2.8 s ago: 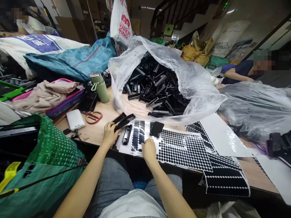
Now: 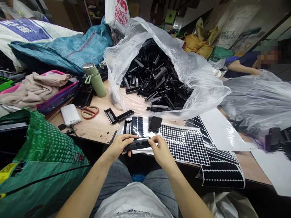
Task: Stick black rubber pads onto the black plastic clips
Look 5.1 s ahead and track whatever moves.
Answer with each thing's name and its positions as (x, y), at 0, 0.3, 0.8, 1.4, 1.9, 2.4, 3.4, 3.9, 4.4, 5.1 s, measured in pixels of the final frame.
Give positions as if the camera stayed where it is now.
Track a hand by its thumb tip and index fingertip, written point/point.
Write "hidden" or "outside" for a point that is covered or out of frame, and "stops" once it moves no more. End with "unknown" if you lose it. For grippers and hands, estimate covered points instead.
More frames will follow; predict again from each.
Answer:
black plastic clip: (137, 144) (138, 144) (137, 142) (138, 141) (89, 122) hidden hidden hidden hidden hidden
black plastic clip: (128, 128) (128, 128) (128, 128) (128, 128) (128, 128) (125, 130) (140, 137) (142, 141) (143, 144) (143, 145)
oval black rubber pad: (140, 147) (140, 147) (140, 147) (140, 147) (140, 147) (140, 147) (139, 148) (153, 140) (152, 144) (152, 145)
left hand: (134, 138)/(139, 138) (136, 138)/(139, 138) (134, 135)/(137, 135) (139, 134)/(141, 135) (91, 133)/(85, 124) (132, 135)/(129, 131) (135, 132)/(134, 134) (136, 135)/(136, 136) (139, 137)/(139, 138) (139, 137)/(139, 139)
right hand: (150, 139)/(150, 142) (150, 139)/(150, 142) (162, 135)/(161, 136) (146, 137)/(145, 141) (143, 134)/(147, 132) (145, 140)/(147, 142) (143, 148)/(143, 147) (156, 138)/(157, 141) (154, 142)/(158, 146) (155, 143)/(158, 147)

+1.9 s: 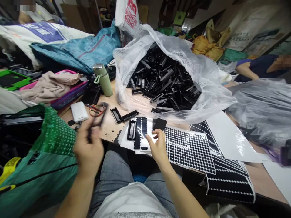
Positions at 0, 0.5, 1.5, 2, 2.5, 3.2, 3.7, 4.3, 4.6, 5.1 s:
black plastic clip: (132, 130) (130, 129) (144, 137) (146, 142) (147, 145) (147, 146) (148, 146) (147, 143) stops
oval black rubber pad: (144, 148) (144, 148) (142, 148) (157, 142) (156, 146) (156, 147) (156, 147) (154, 143) (155, 142) hidden
left hand: (99, 131)/(94, 122) (136, 135)/(134, 131) (139, 132)/(138, 134) (141, 135)/(140, 136) (143, 138)/(143, 139) (144, 138)/(143, 140) (144, 138)/(143, 139) (143, 137)/(142, 138) (143, 136)/(143, 138) (145, 137)/(146, 139)
right hand: (148, 135)/(152, 134) (149, 141)/(150, 143) (146, 149)/(146, 148) (160, 140)/(162, 143) (158, 144)/(162, 148) (159, 145)/(162, 149) (160, 145)/(162, 149) (163, 147)/(162, 148) (162, 141)/(161, 144) (153, 141)/(152, 144)

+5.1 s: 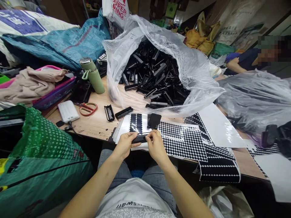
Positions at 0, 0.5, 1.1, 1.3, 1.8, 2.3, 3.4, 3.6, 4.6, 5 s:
black plastic clip: (124, 113) (124, 112) (130, 127) (131, 129) (135, 135) (136, 136) (137, 137) (135, 134) (134, 136) (130, 139)
left hand: (139, 133)/(140, 135) (124, 116)/(123, 114) (126, 122)/(124, 126) (126, 124)/(125, 126) (131, 127)/(131, 131) (132, 128)/(133, 132) (133, 129)/(132, 134) (130, 127)/(129, 132) (134, 128)/(133, 133) (128, 129)/(129, 135)
right hand: (147, 136)/(146, 139) (145, 134)/(146, 134) (141, 134)/(140, 135) (146, 129)/(146, 132) (147, 132)/(149, 134) (149, 133)/(150, 137) (150, 134)/(151, 136) (159, 132)/(159, 133) (142, 133)/(140, 136) (135, 134)/(137, 134)

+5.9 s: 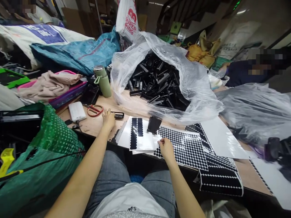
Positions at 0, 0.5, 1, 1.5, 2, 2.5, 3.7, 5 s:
black plastic clip: (115, 115) (136, 141) (137, 147) (128, 139) (129, 139) (131, 145) outside hidden
left hand: (116, 117)/(118, 115) (140, 132)/(141, 136) (144, 136)/(143, 142) (130, 135)/(130, 137) (129, 134)/(130, 137) (135, 138)/(136, 141) outside (138, 127)/(138, 118)
right hand: (160, 141)/(160, 141) (152, 136)/(151, 139) (144, 142)/(143, 145) (140, 136)/(141, 135) (141, 136)/(141, 138) (136, 142)/(136, 145) (131, 143)/(137, 138) (142, 135)/(141, 135)

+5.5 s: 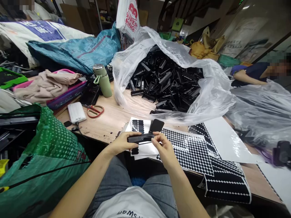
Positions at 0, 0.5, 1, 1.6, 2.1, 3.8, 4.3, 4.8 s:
black plastic clip: (140, 138) (144, 145) (145, 145) (145, 141) (146, 141) hidden hidden hidden
green woven sack of clips: (40, 160) (40, 160) (40, 160) (40, 160) (40, 160) outside outside outside
left hand: (139, 146)/(142, 134) (144, 152)/(153, 139) (147, 152)/(153, 140) (143, 147)/(144, 136) (149, 147)/(148, 136) unknown
right hand: (153, 138)/(153, 143) (151, 145)/(149, 149) (151, 145)/(150, 149) (167, 140)/(167, 140) (156, 140)/(156, 144) (15, 145)/(27, 150) unknown

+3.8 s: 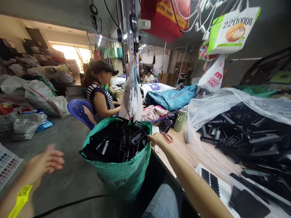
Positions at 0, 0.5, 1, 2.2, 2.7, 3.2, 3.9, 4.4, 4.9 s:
green woven sack of clips: (119, 154) (118, 155) (116, 156) hidden hidden (128, 137) (114, 150) (154, 145) hidden

